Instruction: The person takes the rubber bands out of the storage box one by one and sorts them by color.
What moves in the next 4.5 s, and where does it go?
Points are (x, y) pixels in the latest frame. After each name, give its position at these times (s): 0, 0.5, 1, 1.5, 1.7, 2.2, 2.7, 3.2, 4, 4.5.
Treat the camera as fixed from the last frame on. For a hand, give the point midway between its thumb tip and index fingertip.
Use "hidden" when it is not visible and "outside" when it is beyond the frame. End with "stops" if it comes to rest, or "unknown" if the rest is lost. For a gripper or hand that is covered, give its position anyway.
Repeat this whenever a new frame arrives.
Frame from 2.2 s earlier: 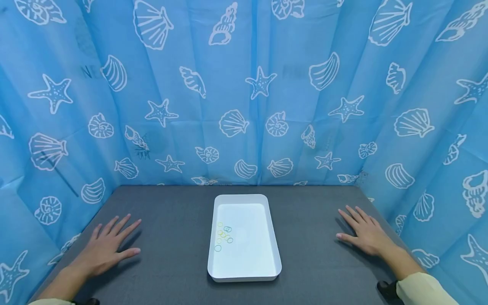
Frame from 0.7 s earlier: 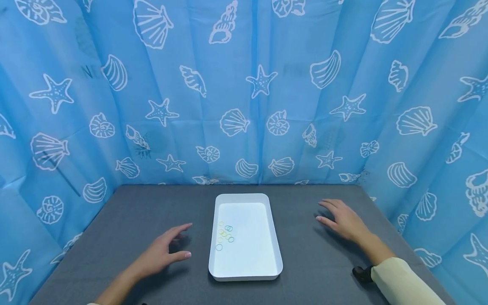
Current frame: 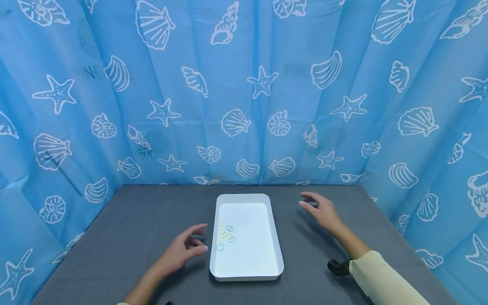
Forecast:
left hand: (211, 235) (214, 235) (216, 233) (221, 235) stops
right hand: (306, 199) (293, 193) (280, 185) (266, 186) (259, 188) (247, 197) (236, 208) (233, 218) (235, 227) (236, 228)

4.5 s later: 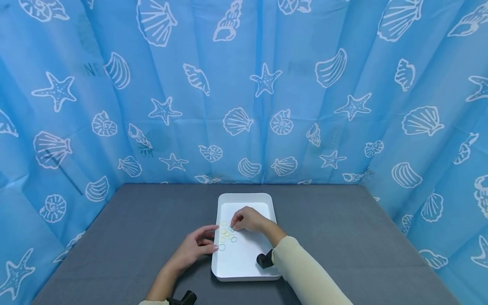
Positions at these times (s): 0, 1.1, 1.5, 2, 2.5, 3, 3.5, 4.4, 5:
green rubber band: (232, 228) (234, 224) (240, 214) (252, 207) (267, 199) (278, 202) (285, 208) stops
right hand: (238, 228) (240, 222) (246, 214) (256, 205) (272, 197) (283, 200) (290, 206) (289, 209) (288, 203)

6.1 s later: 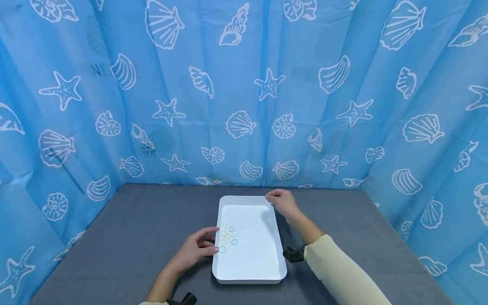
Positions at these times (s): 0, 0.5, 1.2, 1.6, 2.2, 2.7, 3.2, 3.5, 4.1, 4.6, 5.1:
green rubber band: (231, 230) (231, 230) (231, 230) (231, 230) (231, 230) (231, 229) (231, 230) (233, 229) (238, 222) (248, 215) (262, 215)
right hand: (272, 197) (259, 201) (244, 215) (239, 221) (235, 227) (236, 229) (236, 229) (238, 229) (243, 221) (252, 214) (268, 214)

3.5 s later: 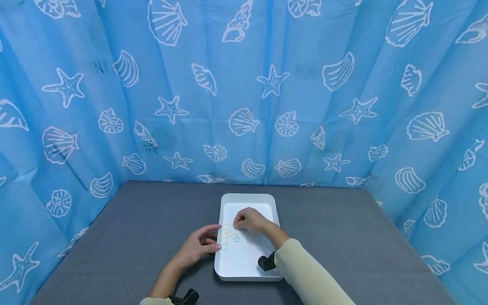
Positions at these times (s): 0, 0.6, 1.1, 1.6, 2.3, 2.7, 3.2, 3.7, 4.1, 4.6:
green rubber band: (235, 227) (240, 220) (250, 213) (265, 214) (283, 222) (286, 222) (290, 218) stops
right hand: (240, 227) (245, 219) (255, 212) (270, 212) (289, 221) (292, 222) (295, 217) stops

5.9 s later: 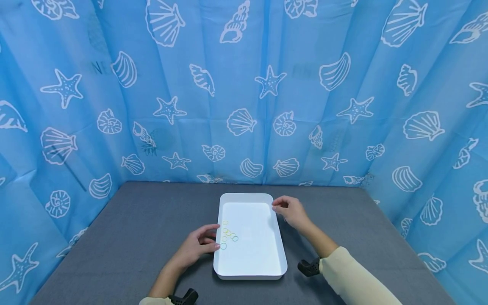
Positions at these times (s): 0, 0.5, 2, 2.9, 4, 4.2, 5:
green rubber band: (236, 238) (236, 238) (236, 238) (236, 238) (235, 237) (236, 236) (249, 224)
right hand: (278, 207) (267, 209) (242, 228) (239, 237) (242, 236) (242, 235) (254, 223)

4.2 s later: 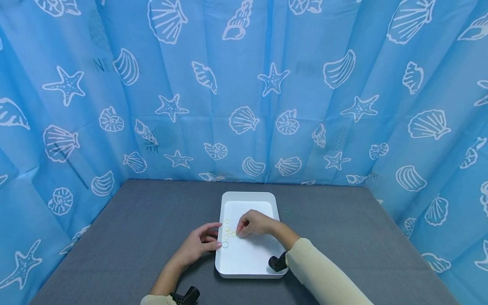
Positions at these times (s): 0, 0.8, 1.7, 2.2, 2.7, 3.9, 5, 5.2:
green rubber band: (238, 235) (251, 223) (273, 219) (283, 220) (291, 223) stops
right hand: (244, 234) (256, 222) (277, 217) (288, 217) (295, 219) (296, 218) (293, 208) (289, 205)

